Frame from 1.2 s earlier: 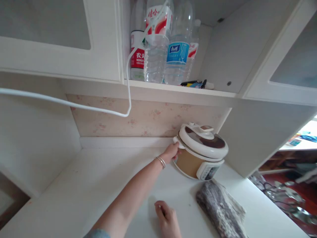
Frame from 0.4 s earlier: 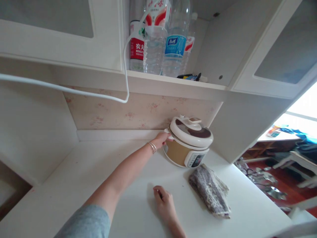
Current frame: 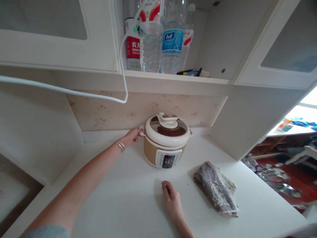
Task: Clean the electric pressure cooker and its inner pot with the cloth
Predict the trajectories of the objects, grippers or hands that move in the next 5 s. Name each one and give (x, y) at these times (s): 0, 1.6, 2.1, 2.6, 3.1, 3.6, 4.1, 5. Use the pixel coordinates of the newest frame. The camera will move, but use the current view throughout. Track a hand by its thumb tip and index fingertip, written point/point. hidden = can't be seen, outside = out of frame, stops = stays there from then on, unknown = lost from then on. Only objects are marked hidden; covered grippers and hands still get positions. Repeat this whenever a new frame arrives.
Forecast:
gold and white pressure cooker body: (165, 151) (100, 158) stops
white and brown cooker lid: (167, 128) (95, 131) stops
gray patterned cloth: (217, 188) (217, 188) (155, 194) outside (63, 218) (67, 215) stops
left hand: (143, 130)/(143, 132) (63, 189)/(63, 191) (136, 221)/(137, 226) (109, 217)/(113, 215) (98, 198)/(99, 201) (143, 185)/(140, 195) stops
right hand: (163, 185)/(160, 186) (209, 177)/(211, 173) (161, 196)/(158, 188) (105, 198)/(102, 196) (145, 184)/(143, 184) (149, 177)/(146, 178) (147, 179)/(144, 179) (145, 181)/(142, 182)

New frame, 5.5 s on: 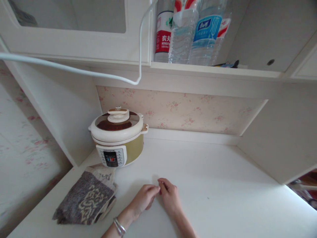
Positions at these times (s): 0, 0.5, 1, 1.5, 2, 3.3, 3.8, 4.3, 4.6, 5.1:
gold and white pressure cooker body: (119, 150) (119, 150) (119, 150) (119, 150) (119, 150) (127, 150) (149, 153) (163, 154) (165, 155) (170, 155)
white and brown cooker lid: (117, 123) (117, 123) (117, 123) (117, 123) (117, 123) (127, 122) (151, 125) (166, 127) (168, 127) (173, 127)
right hand: (160, 181)/(156, 182) (160, 181)/(156, 182) (160, 181)/(156, 182) (160, 182)/(156, 182) (158, 184)/(155, 184) (152, 127)/(152, 130) (176, 130)/(175, 134) (185, 127)/(186, 130) (190, 131)/(189, 135) (193, 128)/(193, 132)

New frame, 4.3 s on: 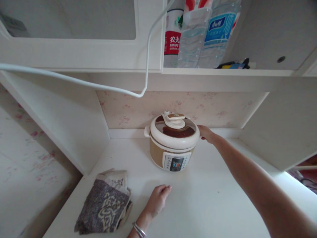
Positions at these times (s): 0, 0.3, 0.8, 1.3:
gold and white pressure cooker body: (172, 155) (175, 156) (179, 156) (180, 155)
white and brown cooker lid: (174, 130) (177, 130) (181, 129) (183, 129)
right hand: (192, 127)/(192, 130) (197, 130)/(196, 135) (199, 127)/(199, 130) (210, 129)/(205, 134)

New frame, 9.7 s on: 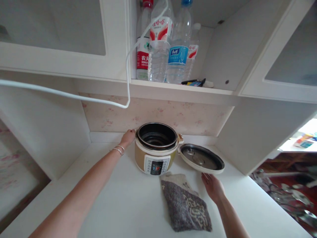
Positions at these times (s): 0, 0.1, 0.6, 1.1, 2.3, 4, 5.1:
gold inner pot with black interior: (157, 136) (157, 136) (157, 136) (158, 136) (158, 135) (78, 162) (95, 173)
gray patterned cloth: (184, 204) (184, 204) (184, 204) (181, 200) (182, 201) (184, 199) (178, 194)
left hand: (134, 130)/(134, 133) (134, 129)/(132, 130) (146, 132)/(137, 129) (142, 135)/(143, 134) (142, 133)/(142, 130) (41, 164)/(22, 167) (75, 184)/(68, 185)
right hand: (208, 174)/(207, 171) (212, 176)/(212, 173) (209, 181)/(206, 178) (181, 198)/(177, 197) (183, 198)/(179, 196) (178, 198)/(177, 194) (191, 211)/(175, 194)

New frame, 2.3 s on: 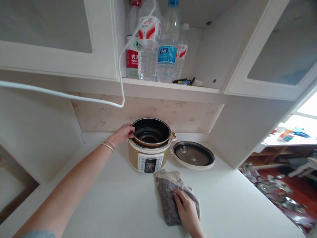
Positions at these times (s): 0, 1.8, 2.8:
gold inner pot with black interior: (151, 133) (67, 163) (87, 173)
gray patterned cloth: (175, 196) (178, 194) (172, 189)
left hand: (135, 132)/(135, 128) (26, 166)/(3, 170) (65, 185)/(57, 187)
right hand: (175, 193)/(172, 191) (171, 193)/(170, 190) (182, 204)/(168, 189)

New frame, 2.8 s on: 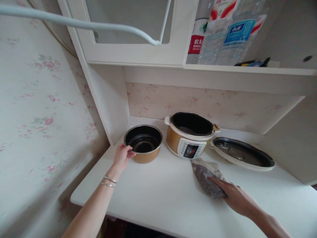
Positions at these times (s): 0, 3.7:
gold inner pot with black interior: (144, 143) (149, 149)
gray patterned cloth: (210, 178) (149, 144)
left hand: (133, 147)/(129, 146) (135, 141)/(135, 133)
right hand: (227, 192)/(209, 175) (143, 142)/(142, 139)

